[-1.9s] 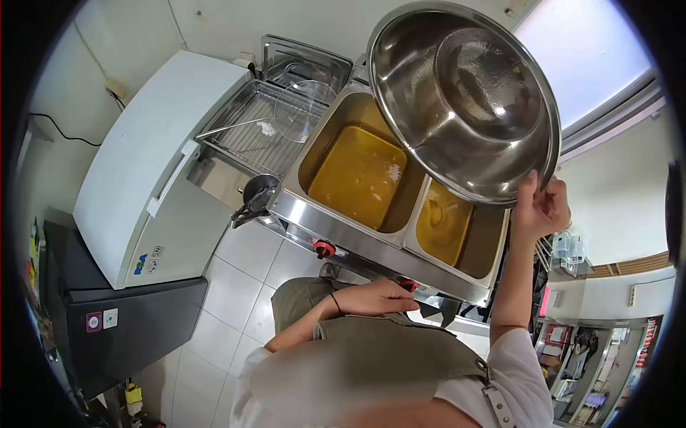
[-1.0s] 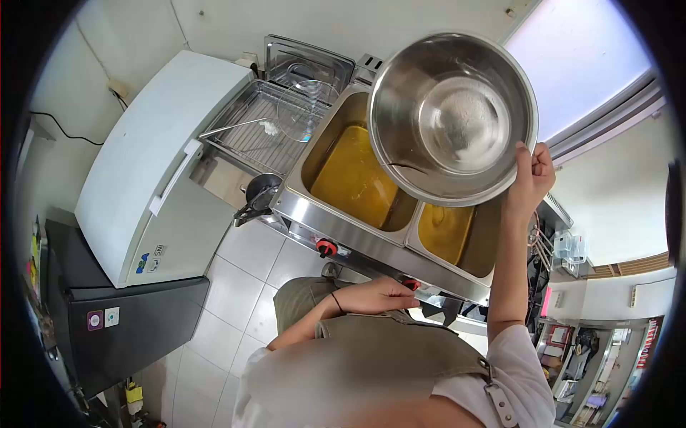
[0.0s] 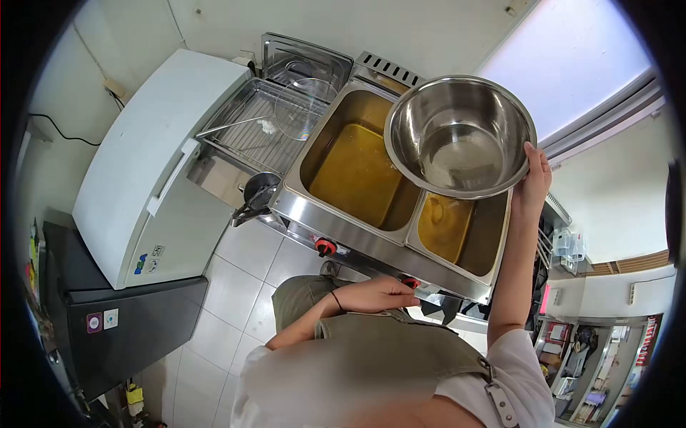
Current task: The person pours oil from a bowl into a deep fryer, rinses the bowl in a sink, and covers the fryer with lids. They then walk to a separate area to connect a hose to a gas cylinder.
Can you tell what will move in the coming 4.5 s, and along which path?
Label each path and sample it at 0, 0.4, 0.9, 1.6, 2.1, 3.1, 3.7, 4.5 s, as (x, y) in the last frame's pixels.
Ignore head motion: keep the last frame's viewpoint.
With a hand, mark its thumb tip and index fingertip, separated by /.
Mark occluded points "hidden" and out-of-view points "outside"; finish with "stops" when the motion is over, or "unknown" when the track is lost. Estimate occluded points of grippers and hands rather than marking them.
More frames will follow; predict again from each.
large stainless steel bowl: (460, 137) (461, 143) (460, 146) (463, 157) (461, 156) (456, 150) (361, 168) (133, 406)
left hand: (417, 302)/(408, 307) (417, 302)/(404, 308) (416, 305)/(403, 310) (423, 305)/(407, 310) (422, 305)/(414, 310) (445, 334)/(430, 346) (341, 392)/(339, 403) outside
right hand: (528, 143)/(532, 160) (527, 147)/(531, 165) (528, 152)/(531, 168) (533, 163)/(534, 176) (531, 165)/(532, 174) (513, 179)/(502, 169) (449, 217)/(429, 201) (119, 384)/(122, 387)

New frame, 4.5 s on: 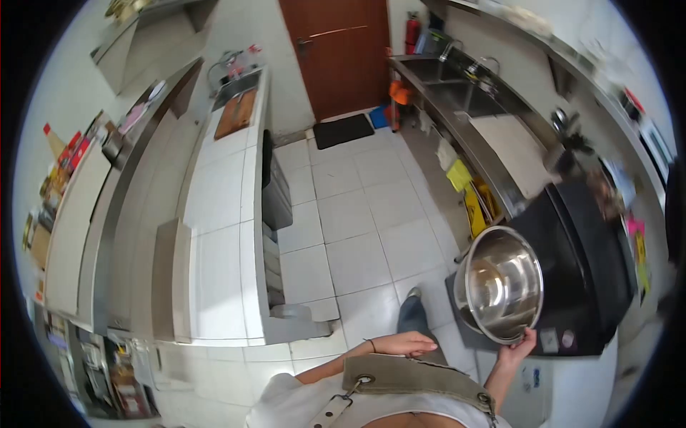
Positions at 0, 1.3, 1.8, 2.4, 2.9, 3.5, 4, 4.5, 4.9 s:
large stainless steel bowl: (499, 285) (425, 61) (432, 66) (430, 70) (430, 77) (430, 83) stops
left hand: (436, 344)/(417, 351) (397, 68)/(395, 72) (379, 50)/(378, 52) (383, 46)/(381, 48) (389, 46)/(388, 48) (395, 47)/(394, 50) (397, 48)/(396, 50) (395, 50)/(394, 52) (402, 57)/(403, 60)
right hand: (529, 327)/(526, 332) (445, 60)/(445, 62) (437, 69)/(436, 69) (429, 78)/(430, 77) (428, 86)/(428, 86) (426, 92)/(426, 92) (421, 91)/(419, 94) (426, 82)/(425, 84) (429, 79)/(429, 79)

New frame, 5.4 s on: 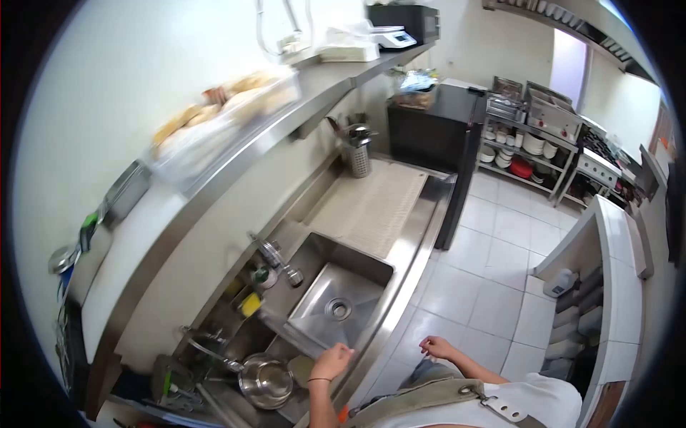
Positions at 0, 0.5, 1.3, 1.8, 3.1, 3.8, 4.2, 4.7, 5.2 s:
left hand: (352, 352)/(346, 352) (403, 340)/(397, 346) (508, 183)/(507, 186) (488, 183)/(488, 187) (557, 105)/(556, 102) stops
right hand: (421, 344)/(420, 347) (513, 295)/(512, 295) (539, 271)/(536, 275) (558, 210)/(558, 215) (574, 108)/(568, 109) (566, 106)/(563, 106) stops

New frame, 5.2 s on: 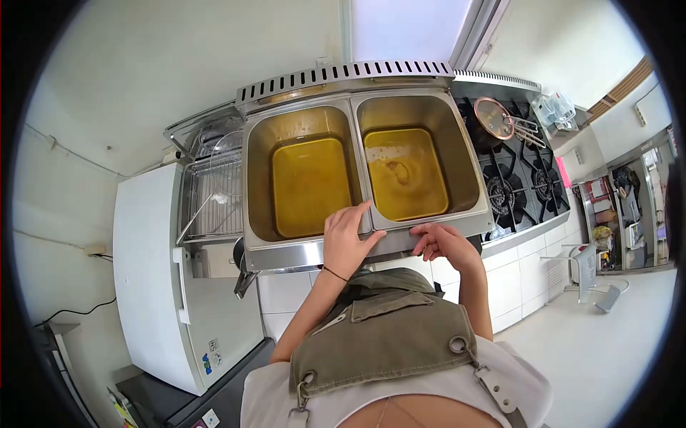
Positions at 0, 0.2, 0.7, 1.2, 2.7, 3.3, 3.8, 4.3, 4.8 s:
rectangular steel fryer lid: (206, 132) (206, 132) (206, 132) (206, 132) (211, 135) (213, 136) (191, 136) (191, 136) (184, 135)
left hand: (384, 234)/(368, 204) (381, 235)/(371, 207) (268, 212)/(258, 185) (200, 147)/(206, 146) (212, 140)/(216, 140) (212, 141)/(217, 142) (214, 163)/(220, 165) (215, 173)/(217, 171) (213, 173)/(214, 170)
right hand: (432, 225)/(414, 233) (435, 222)/(418, 233) (390, 220)/(384, 219) (336, 240)/(335, 230) (356, 297)/(364, 289) (182, 124)/(181, 115) (199, 125)/(200, 112) (198, 122)/(199, 114) (190, 118)/(190, 112)

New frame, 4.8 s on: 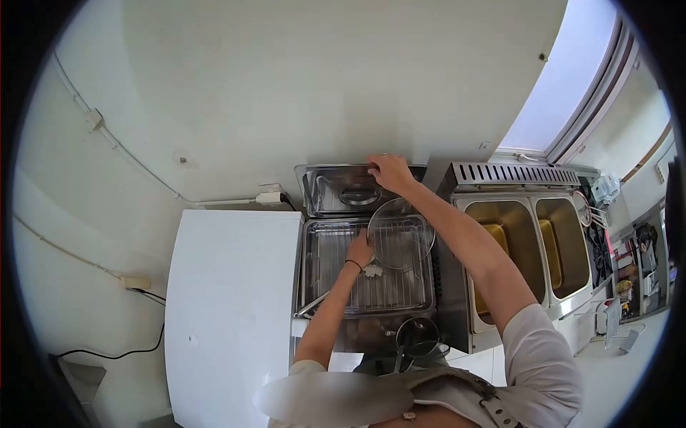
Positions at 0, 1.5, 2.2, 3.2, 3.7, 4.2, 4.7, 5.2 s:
rectangular steel fryer lid: (360, 190) (521, 255) (515, 260) (539, 258) (577, 254) (571, 244) stops
rectangular steel fryer lid: hidden (524, 265) (516, 266) (544, 267) stops
left hand: (370, 239)/(367, 235) (477, 279)/(468, 262) (496, 286)/(474, 269) (519, 298)/(510, 271) (576, 283)/(570, 258) (572, 274)/(563, 257) (570, 282)/(564, 262) (572, 297)/(567, 276)
right hand: (371, 170)/(372, 163) (551, 253)/(551, 252) (540, 257)/(539, 251) (561, 258)/(561, 247) (597, 253)/(595, 245) (587, 239)/(585, 231) (586, 244)/(587, 237) (585, 247)/(589, 239)

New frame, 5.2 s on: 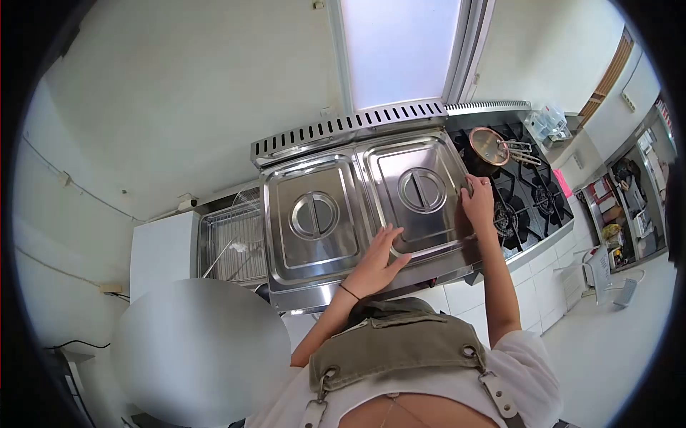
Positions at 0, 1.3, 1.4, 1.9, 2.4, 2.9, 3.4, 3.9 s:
rectangular steel fryer lid: (419, 194) hidden hidden (505, 219) hidden hidden hidden hidden
left hand: (408, 257)/(399, 230) (492, 345)/(497, 336) (490, 357)/(493, 347) (542, 344)/(540, 335) (599, 283)/(596, 277) (568, 246)/(563, 249) (577, 218)/(574, 220) (589, 190)/(588, 193)
right hand: (465, 189)/(470, 177) (421, 399)/(418, 401) (420, 398)/(418, 400) (484, 381)/(478, 383) (547, 355)/(543, 354) (580, 316)/(576, 317) (625, 258)/(625, 257) (663, 200)/(665, 201)

